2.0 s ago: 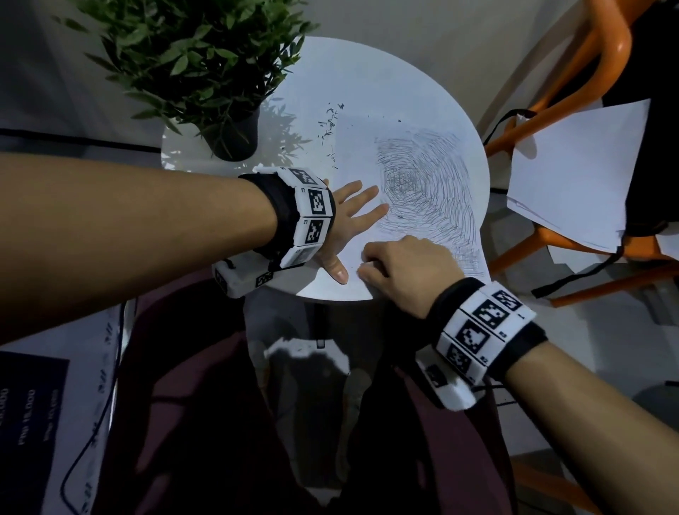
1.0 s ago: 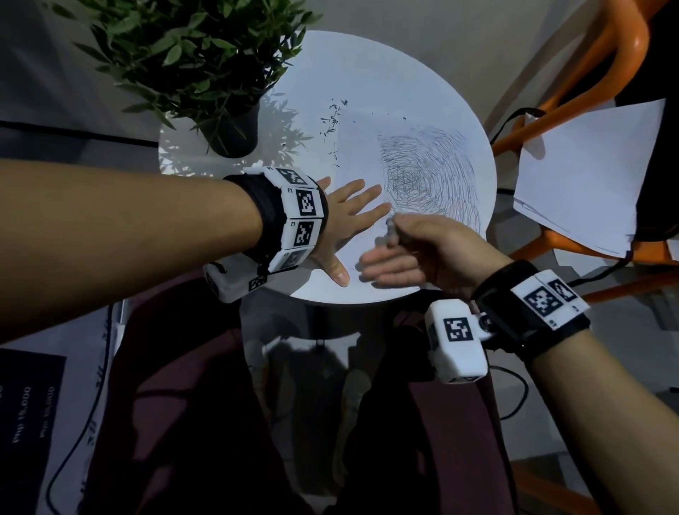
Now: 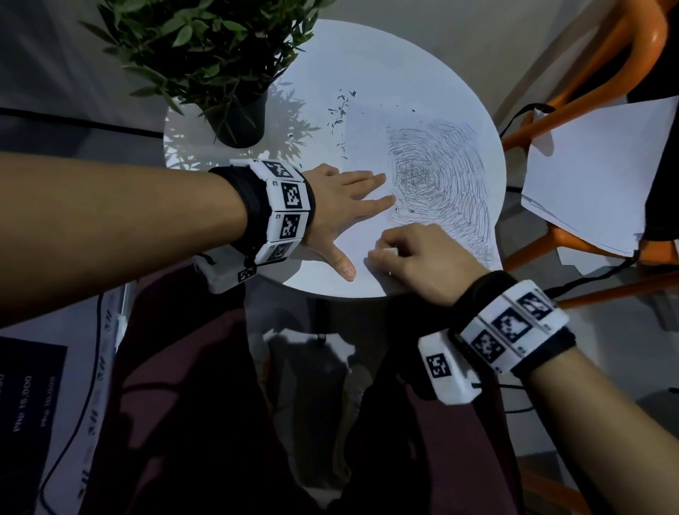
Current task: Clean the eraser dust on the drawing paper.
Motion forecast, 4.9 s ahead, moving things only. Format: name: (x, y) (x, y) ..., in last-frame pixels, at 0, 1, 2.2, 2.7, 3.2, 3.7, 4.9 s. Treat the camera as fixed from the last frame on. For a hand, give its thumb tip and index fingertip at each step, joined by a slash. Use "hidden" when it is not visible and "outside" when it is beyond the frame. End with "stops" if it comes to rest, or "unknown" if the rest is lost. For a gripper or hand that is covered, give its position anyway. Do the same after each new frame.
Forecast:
small white eraser: hidden hidden (363, 239) (371, 231) (380, 223) (388, 216) (356, 241)
paper with spiral pencil drawing: (418, 193) (418, 193) (418, 193) (418, 193) (418, 193) (418, 193) (405, 189)
left hand: (353, 277)/(391, 193) (352, 278)/(390, 192) (356, 268)/(385, 192) (350, 268)/(375, 176) (349, 269)/(377, 177) (342, 244)/(362, 194) (323, 225)/(349, 213)
right hand: (371, 256)/(389, 273) (369, 267)/(386, 276) (359, 251)/(370, 258) (343, 240)/(353, 245) (349, 244)/(362, 250) (392, 211)/(393, 216) (364, 233)/(361, 233)

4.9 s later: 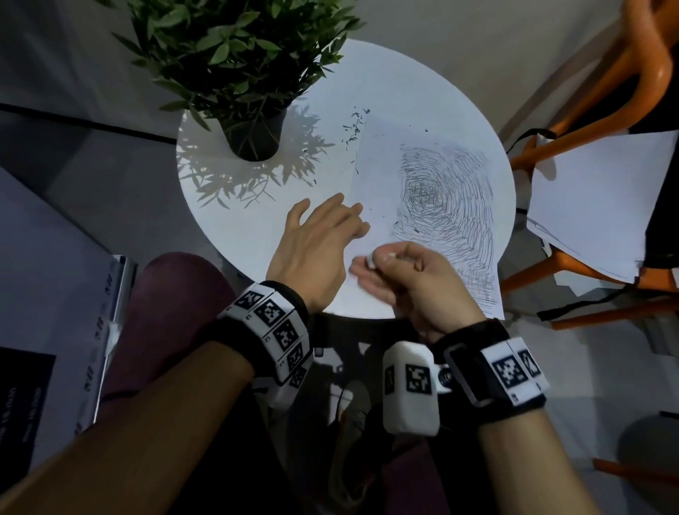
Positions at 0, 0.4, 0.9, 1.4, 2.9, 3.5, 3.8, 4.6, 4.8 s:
small white eraser: (371, 260) (406, 212) (401, 269) (416, 276) (395, 272) (421, 280) (396, 277) (375, 269) (404, 279)
left hand: (335, 242)/(362, 230) (333, 239)/(361, 229) (366, 239)/(376, 208) (371, 246)/(377, 203) (372, 245)/(376, 203) (371, 246)/(375, 204) (370, 245)/(375, 202) (359, 240)/(370, 200) (359, 239)/(369, 200)
right hand: (379, 253)/(376, 253) (413, 210)/(410, 210) (408, 262)/(408, 275) (400, 271)/(412, 276) (378, 267)/(390, 275) (403, 277)/(415, 280) (380, 275)/(392, 280) (359, 263)/(367, 270) (385, 274)/(395, 279)

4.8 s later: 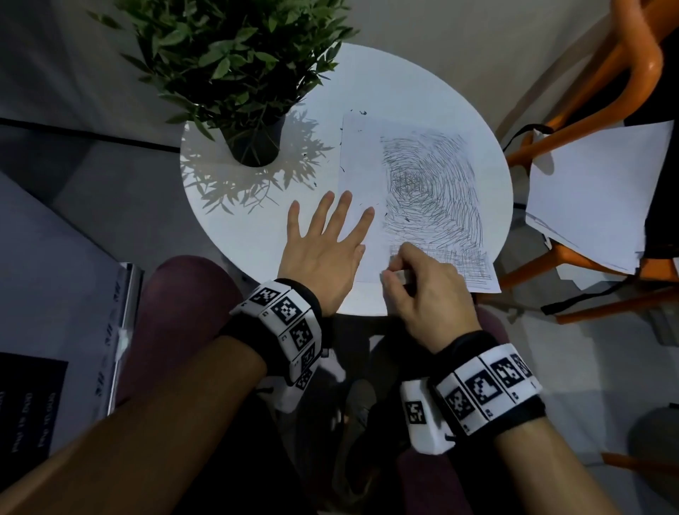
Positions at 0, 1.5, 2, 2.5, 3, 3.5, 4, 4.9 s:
small white eraser: (404, 276) (415, 262) (400, 265) (402, 275) (403, 269) (435, 246) (404, 258) (415, 216)
paper with spiral pencil drawing: (414, 200) (414, 200) (414, 200) (414, 200) (414, 200) (403, 191) (378, 182) (373, 183)
right hand: (386, 271)/(396, 276) (398, 260)/(409, 266) (389, 265)/(399, 268) (386, 274)/(398, 277) (386, 268)/(397, 269) (436, 238)/(441, 250) (407, 252)/(415, 263) (422, 202)/(403, 196)

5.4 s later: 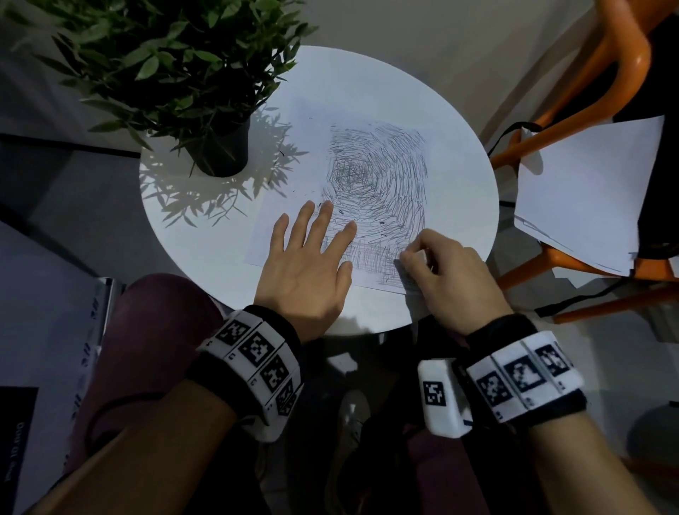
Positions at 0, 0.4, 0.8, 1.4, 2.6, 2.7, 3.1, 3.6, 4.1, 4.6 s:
small white eraser: (404, 258) (388, 278) (381, 282) (421, 284) (444, 272) (452, 272) (424, 289) (430, 289) (434, 286) (413, 223)
right hand: (405, 255)/(413, 265) (372, 275)/(387, 277) (364, 279)/(376, 281) (402, 282)/(419, 284) (447, 260)/(459, 276) (430, 262)/(442, 275) (405, 285)/(425, 287) (412, 284)/(432, 289) (417, 281)/(436, 287) (420, 209)/(411, 226)

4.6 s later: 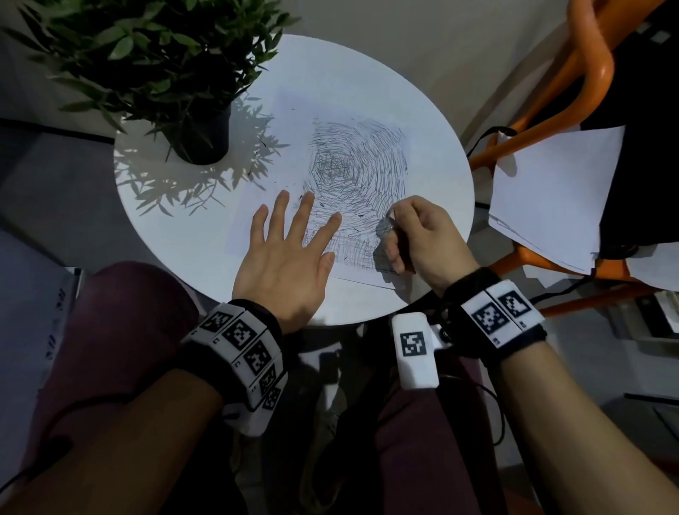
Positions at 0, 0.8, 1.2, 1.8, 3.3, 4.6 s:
small white eraser: (392, 216) (394, 233) (400, 229) (388, 242) (397, 185) (366, 214)
left hand: (331, 246)/(337, 204) (333, 247)/(336, 207) (331, 246)/(336, 208) (356, 259)/(366, 219) (362, 271)/(329, 195) (230, 162)/(245, 143)
right hand: (399, 202)/(390, 219) (399, 217)/(391, 242) (380, 229)/(389, 235) (390, 238)/(395, 243) (399, 176)/(389, 190) (370, 201)/(364, 214)

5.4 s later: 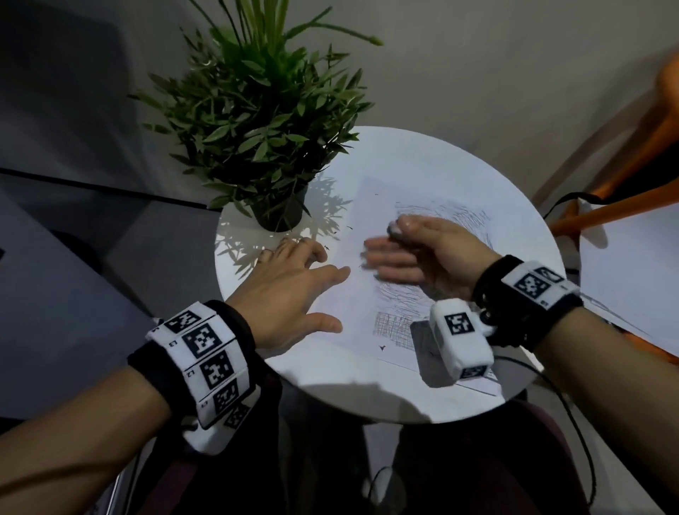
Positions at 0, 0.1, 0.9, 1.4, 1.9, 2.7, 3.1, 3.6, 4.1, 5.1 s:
small white eraser: (395, 228) (379, 250) (378, 183) (426, 203) (374, 211) (412, 225) (412, 203) (424, 167) (451, 203) (403, 244)
left hand: (345, 325)/(350, 268) (343, 328)/(348, 271) (347, 338)/(350, 276) (345, 341)/(342, 290) (349, 352)/(363, 283) (369, 287)/(377, 233) (368, 301)/(373, 244) (368, 295)/(364, 260) (365, 293)/(375, 239) (377, 295)/(371, 230)
right hand: (396, 221)/(391, 235) (382, 230)/(380, 243) (383, 173)/(374, 187) (430, 194)/(422, 209) (376, 198)/(372, 211) (412, 213)/(408, 227) (413, 194)/(411, 206) (427, 160)/(418, 172) (453, 195)/(447, 209) (389, 246)/(398, 247)

